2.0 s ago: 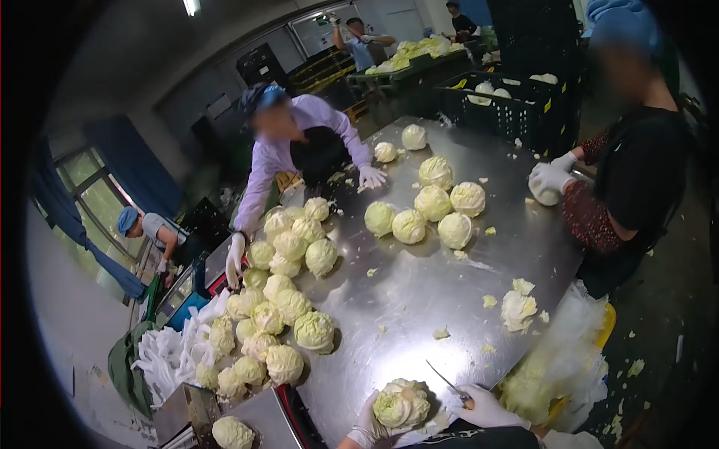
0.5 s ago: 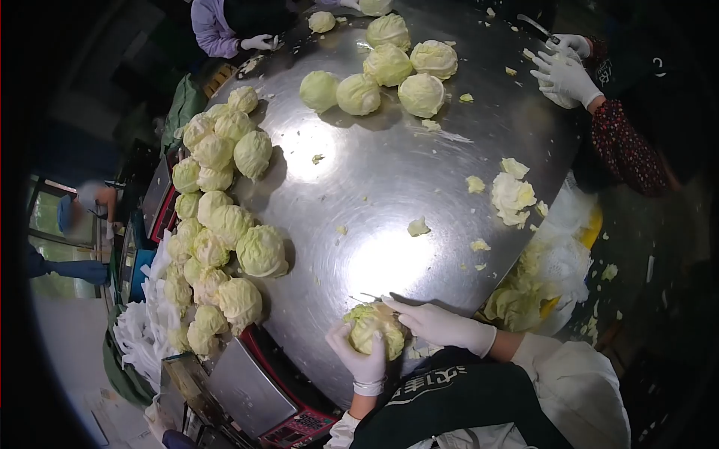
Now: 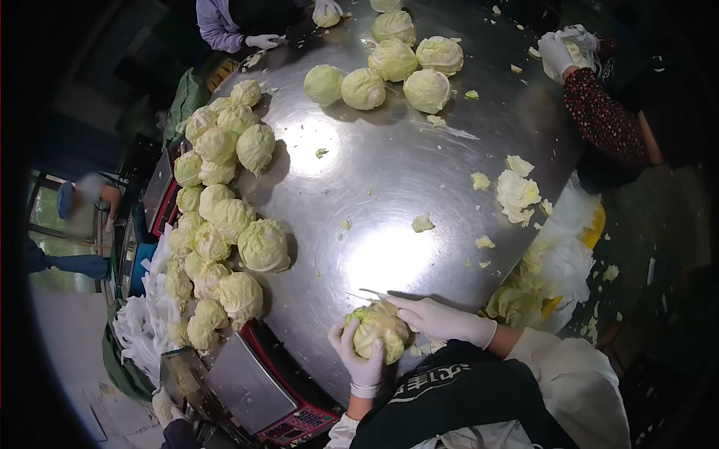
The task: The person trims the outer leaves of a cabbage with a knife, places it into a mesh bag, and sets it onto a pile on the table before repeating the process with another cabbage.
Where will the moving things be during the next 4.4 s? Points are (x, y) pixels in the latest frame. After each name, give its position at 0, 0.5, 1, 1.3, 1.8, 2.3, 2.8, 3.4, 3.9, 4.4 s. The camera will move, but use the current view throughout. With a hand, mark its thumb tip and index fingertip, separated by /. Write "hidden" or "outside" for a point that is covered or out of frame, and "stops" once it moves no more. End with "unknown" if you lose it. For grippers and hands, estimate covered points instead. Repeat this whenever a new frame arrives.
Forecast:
knife with wooden handle: (382, 295) (413, 261) (387, 306) (379, 321) (377, 265) (364, 335) (377, 297) (360, 301) (356, 316) (364, 309)
pale green cabbage: (376, 332) (349, 359) (373, 332) (371, 324) (382, 326) (364, 337) (367, 338) (370, 334) (362, 342) (354, 360)
left hand: (382, 339)/(357, 321) (358, 375)/(321, 357) (380, 340)/(347, 326) (375, 327)/(345, 317) (389, 333)/(352, 320) (371, 351)/(333, 338) (372, 350)/(334, 337) (381, 348)/(343, 328) (387, 350)/(334, 339) (373, 380)/(332, 358)
right hand: (403, 313)/(389, 296) (423, 292)/(442, 243) (408, 329)/(401, 307) (407, 335)/(395, 301) (398, 273)/(388, 262) (392, 344)/(381, 299) (392, 314)/(381, 285) (388, 313)/(383, 299) (376, 337)/(371, 315) (387, 317)/(392, 310)

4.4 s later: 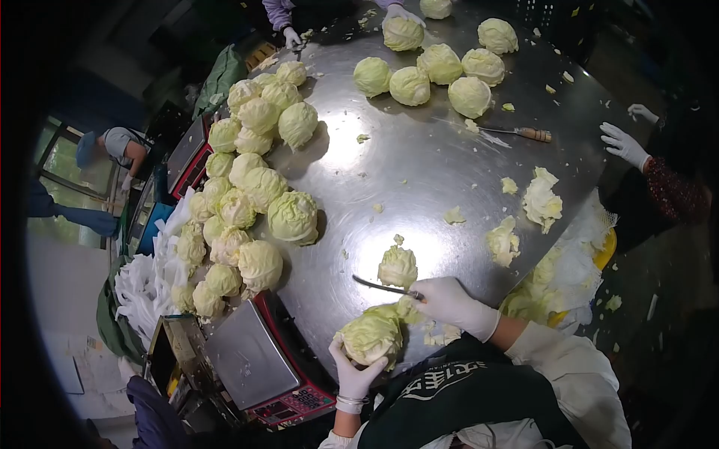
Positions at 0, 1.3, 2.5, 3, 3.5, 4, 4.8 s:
knife with wooden handle: (390, 288) (397, 292) (413, 299) (406, 282) (415, 299) (397, 260) (445, 332)
pale green cabbage: (372, 338) (395, 323) (385, 322) (346, 316) (365, 306) (370, 295) (227, 224)
left hand: (388, 360)/(348, 335) (420, 342)/(388, 309) (383, 344)/(364, 307) (308, 310)/(345, 292) (323, 301)/(367, 284) (325, 292)/(358, 276) (237, 224)/(201, 226)
right hand: (411, 298)/(416, 293) (415, 322)/(413, 303) (410, 314)/(404, 296) (408, 318)/(409, 292) (398, 313)/(400, 297) (397, 302)/(398, 296) (440, 356)/(447, 344)

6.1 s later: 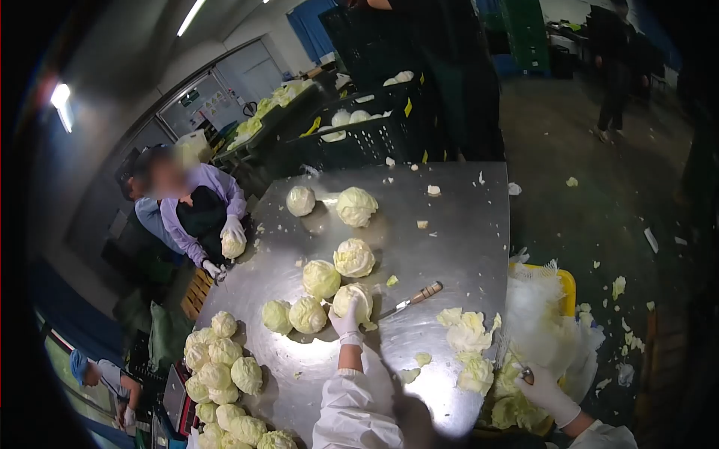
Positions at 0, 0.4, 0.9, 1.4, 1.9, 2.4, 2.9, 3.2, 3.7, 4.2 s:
knife with wooden handle: (524, 370) (428, 428) outside outside outside (391, 442) outside outside (383, 433) outside
pale yellow cabbage: (353, 303) (386, 446) outside outside outside outside outside outside outside outside
left hand: (356, 298)/(339, 296) outside/(362, 436) outside outside outside outside outside outside outside outside
right hand: (517, 381)/(522, 373) (452, 439)/(448, 427) outside outside outside outside/(407, 448) outside outside (396, 448)/(393, 436) outside

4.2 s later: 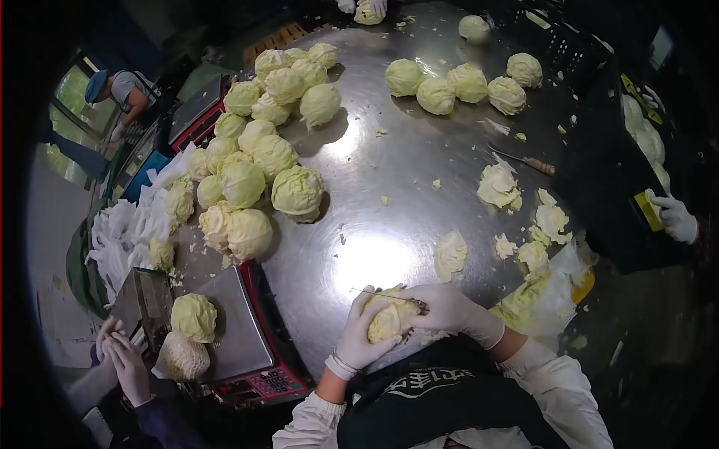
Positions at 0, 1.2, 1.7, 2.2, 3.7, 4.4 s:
knife with wooden handle: (395, 296) (364, 309) (372, 299) (399, 286) (440, 269) (442, 287)
pale yellow cabbage: (389, 318) (365, 330) (375, 316) (392, 313) (320, 300) (188, 256)
left hand: (399, 338)/(383, 299) (377, 350)/(350, 313) (353, 314)/(370, 305) (362, 311)/(401, 315) (312, 300)/(325, 272) (202, 240)/(182, 247)
right hand: (407, 321)/(399, 293) (389, 329)/(376, 302) (393, 322)/(392, 276) (408, 315)/(405, 283) (437, 286)/(440, 262) (442, 308)/(450, 286)

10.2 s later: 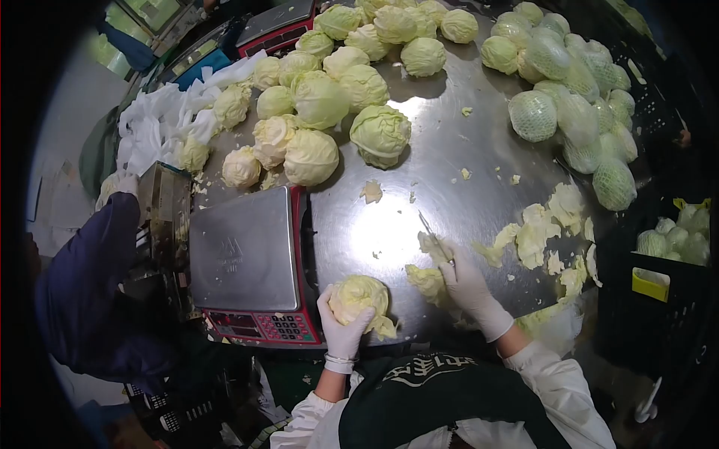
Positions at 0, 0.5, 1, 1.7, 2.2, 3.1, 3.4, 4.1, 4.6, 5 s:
knife with wooden handle: (435, 239) (387, 291) (402, 279) (414, 299) (446, 224) (407, 267) (408, 284) (441, 219) (418, 297) (443, 272)
pale yellow cabbage: (358, 302) (388, 301) (389, 309) (388, 307) (366, 319) (396, 295) (398, 286) (396, 285) (409, 293) (419, 293)
left hand: (376, 309)/(336, 284) (404, 315)/(370, 284) (406, 326)/(370, 293) (404, 323)/(362, 284) (381, 347)/(342, 298) (405, 323)/(384, 277) (414, 302)/(376, 271) (412, 307)/(379, 274) (422, 312)/(396, 270) (431, 317)/(413, 273)
right hand: (439, 266)/(442, 244) (412, 306)/(405, 279) (403, 315)/(406, 288) (409, 319)/(401, 288) (460, 256)/(459, 232) (413, 311)/(410, 267) (428, 304)/(426, 266) (453, 243)/(451, 231) (440, 313)/(441, 269) (448, 287)/(441, 265)

